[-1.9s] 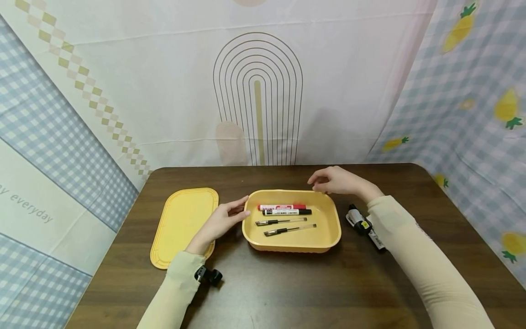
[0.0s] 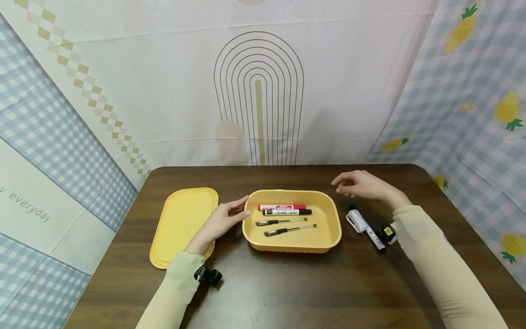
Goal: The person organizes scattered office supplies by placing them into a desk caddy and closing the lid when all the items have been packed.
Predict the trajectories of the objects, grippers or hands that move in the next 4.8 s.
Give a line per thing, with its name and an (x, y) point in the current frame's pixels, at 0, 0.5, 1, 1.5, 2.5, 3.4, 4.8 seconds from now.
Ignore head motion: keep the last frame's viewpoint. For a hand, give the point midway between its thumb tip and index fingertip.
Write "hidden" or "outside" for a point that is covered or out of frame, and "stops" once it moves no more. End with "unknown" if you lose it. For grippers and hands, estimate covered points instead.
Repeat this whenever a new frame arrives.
right hand: (336, 188) (340, 190) (343, 191) (346, 193) (353, 199) (355, 205) (354, 216)

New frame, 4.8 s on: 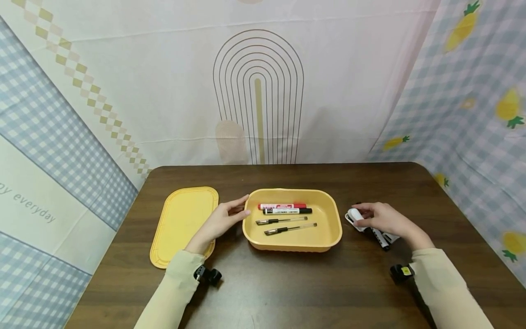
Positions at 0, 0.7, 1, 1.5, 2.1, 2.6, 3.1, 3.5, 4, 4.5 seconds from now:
small white stapler: (356, 219) (355, 219) (355, 218) (356, 209) (353, 197) (346, 189) (333, 183) (321, 177) (307, 175) (291, 183)
right hand: (354, 215) (355, 215) (355, 214) (356, 204) (353, 193) (346, 184) (333, 179) (320, 173) (308, 171) (290, 181)

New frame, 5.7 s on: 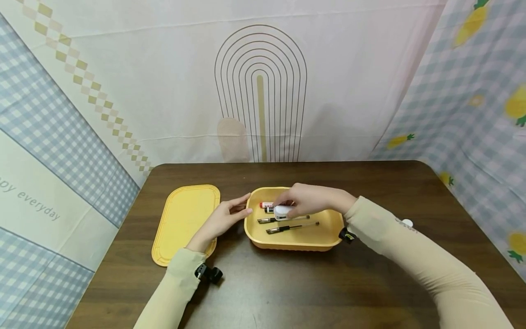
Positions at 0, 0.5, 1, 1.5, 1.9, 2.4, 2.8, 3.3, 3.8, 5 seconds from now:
small white stapler: (284, 213) (285, 223) (285, 228) (277, 224) (273, 226) (273, 228) stops
right hand: (282, 212) (284, 223) (285, 228) (276, 224) (271, 225) (272, 226) (272, 223) (276, 211) (298, 193) (368, 181)

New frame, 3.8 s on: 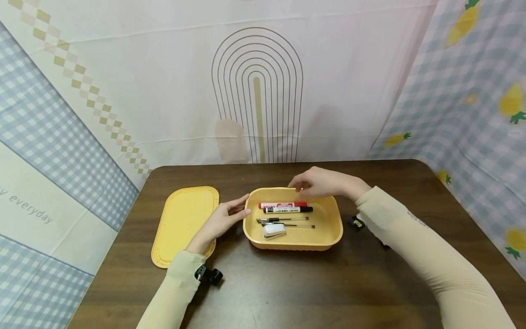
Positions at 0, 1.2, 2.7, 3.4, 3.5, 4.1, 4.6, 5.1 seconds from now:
right hand: (296, 193) (365, 181) (397, 208) (393, 214) (394, 215) (397, 218) (393, 215) (386, 219)

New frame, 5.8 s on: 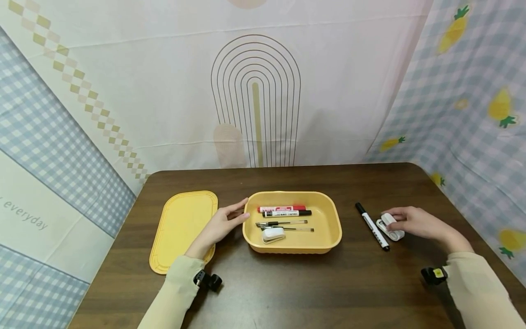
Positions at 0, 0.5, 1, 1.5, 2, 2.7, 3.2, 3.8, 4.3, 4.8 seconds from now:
small white stapler: (390, 227) (392, 225) (395, 217) (397, 203) (396, 187) (357, 176) (325, 169) (306, 183) (300, 202) (297, 211)
right hand: (385, 220) (387, 219) (390, 209) (393, 196) (392, 181) (354, 169) (322, 164) (303, 181) (298, 201) (294, 211)

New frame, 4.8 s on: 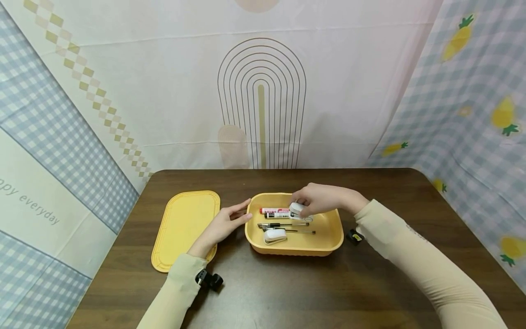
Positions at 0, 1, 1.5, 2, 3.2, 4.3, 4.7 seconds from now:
small white stapler: (300, 213) (298, 224) (297, 228) (297, 229) (297, 231) stops
right hand: (297, 213) (295, 223) (293, 226) stops

